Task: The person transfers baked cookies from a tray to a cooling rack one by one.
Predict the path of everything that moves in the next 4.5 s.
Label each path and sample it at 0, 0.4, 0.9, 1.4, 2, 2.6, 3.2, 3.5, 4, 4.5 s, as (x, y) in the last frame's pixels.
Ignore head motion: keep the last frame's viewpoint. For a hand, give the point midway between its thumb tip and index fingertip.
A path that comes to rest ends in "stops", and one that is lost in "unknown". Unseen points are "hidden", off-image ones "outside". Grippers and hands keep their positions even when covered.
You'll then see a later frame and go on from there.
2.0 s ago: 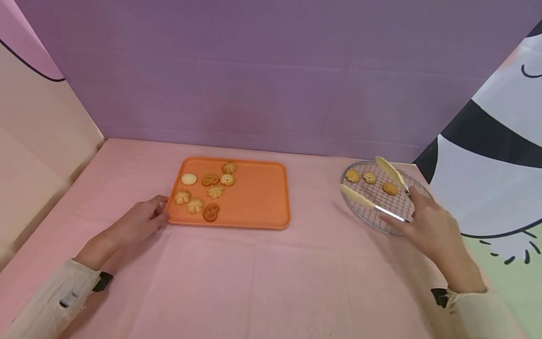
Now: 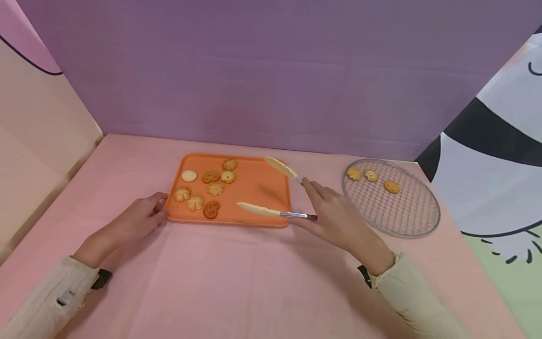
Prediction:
metal tongs with cream tips: (293, 198) (274, 201) (255, 204) (247, 207) (242, 208) (248, 208) (258, 208) (266, 208) (278, 211) (289, 211)
dark brown pretzel-shaped cookie: (211, 209) (211, 209) (211, 209) (211, 209) (212, 205) (217, 204) (228, 203) (234, 202) (245, 202) (256, 200)
right hand: (306, 200) (288, 202) (269, 206) (262, 210) (256, 211) (261, 209) (273, 209) (280, 210) (292, 212) (303, 212)

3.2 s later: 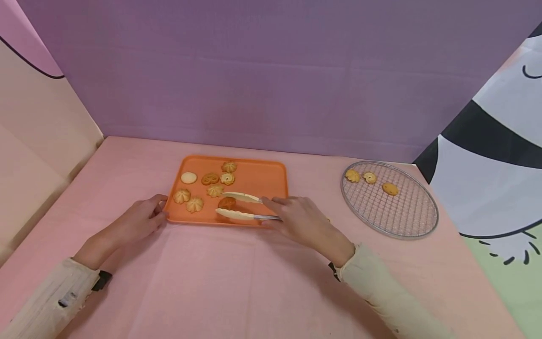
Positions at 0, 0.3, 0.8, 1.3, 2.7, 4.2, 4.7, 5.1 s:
metal tongs with cream tips: (257, 209) (265, 209) (277, 212) (288, 212) (338, 206) (405, 208) (416, 195) (410, 188)
dark brown pretzel-shaped cookie: (227, 204) (234, 204) (244, 203) (256, 201) (306, 191) (378, 189) (393, 175) (391, 171)
right hand: (272, 211) (280, 212) (291, 214) (302, 213) (350, 211) (414, 212) (421, 198) (416, 192)

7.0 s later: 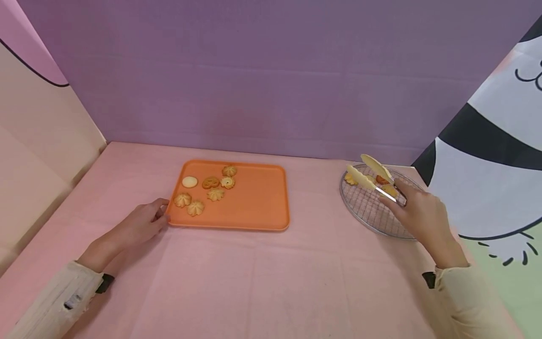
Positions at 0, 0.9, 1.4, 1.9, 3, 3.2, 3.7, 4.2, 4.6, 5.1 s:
metal tongs with cream tips: (385, 187) (327, 207) (301, 215) (280, 213) (250, 206) (244, 205) (241, 202) (242, 202) (249, 206) (263, 205)
golden flower-shaped cookie: (216, 194) (216, 194) (216, 194) (216, 194) (216, 194) (216, 194) (214, 194) (211, 195) (215, 198) (229, 195)
right hand: (392, 189) (338, 209) (316, 216) (294, 211) (265, 208) (260, 205) (256, 205) (258, 203) (264, 208) (279, 207)

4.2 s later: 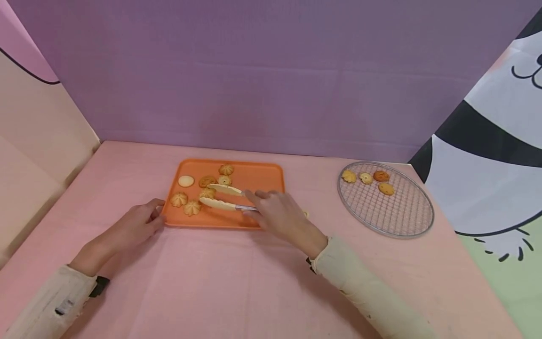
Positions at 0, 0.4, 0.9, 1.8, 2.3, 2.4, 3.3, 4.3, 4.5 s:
metal tongs with cream tips: (240, 202) (246, 205) (261, 204) (291, 209) (313, 211) (318, 211) (366, 209) (419, 216) (426, 217)
golden flower-shaped cookie: (207, 194) (212, 197) (226, 194) (255, 195) (277, 194) (281, 194) (329, 186) (389, 192) (397, 194)
right hand: (255, 202) (261, 207) (277, 206) (305, 212) (327, 215) (331, 215) (377, 215) (429, 221) (433, 221)

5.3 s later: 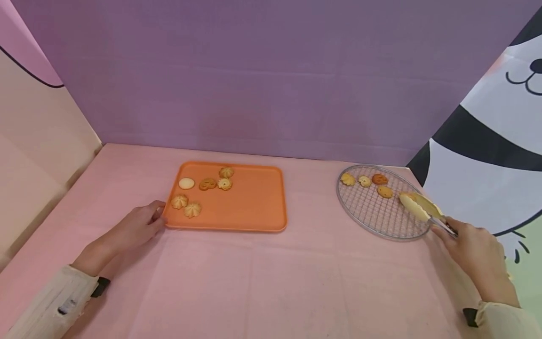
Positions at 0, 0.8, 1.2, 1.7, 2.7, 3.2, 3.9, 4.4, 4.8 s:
metal tongs with cream tips: (434, 218) (436, 221) (439, 222) (424, 217) (389, 210) (369, 210) (337, 206) (309, 207) (287, 204)
right hand: (442, 223) (444, 227) (446, 226) (433, 220) (398, 214) (378, 212) (348, 209) (321, 207) (302, 206)

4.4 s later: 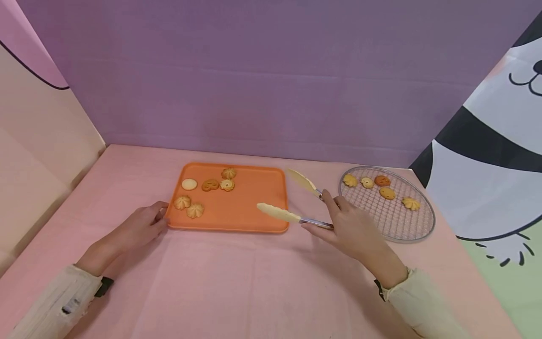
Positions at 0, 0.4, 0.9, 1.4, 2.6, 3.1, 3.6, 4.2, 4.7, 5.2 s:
metal tongs with cream tips: (311, 208) (290, 205) (269, 200) (257, 196) (256, 196) (257, 198) (257, 201) (262, 206) (272, 206) (287, 209)
pale round cookie with center hole: (227, 185) (227, 185) (227, 185) (227, 185) (227, 189) (227, 190) (225, 194) (228, 197) (237, 196) (250, 197)
right hand: (323, 208) (304, 207) (285, 203) (272, 199) (269, 198) (270, 199) (270, 202) (275, 207) (285, 209) (299, 211)

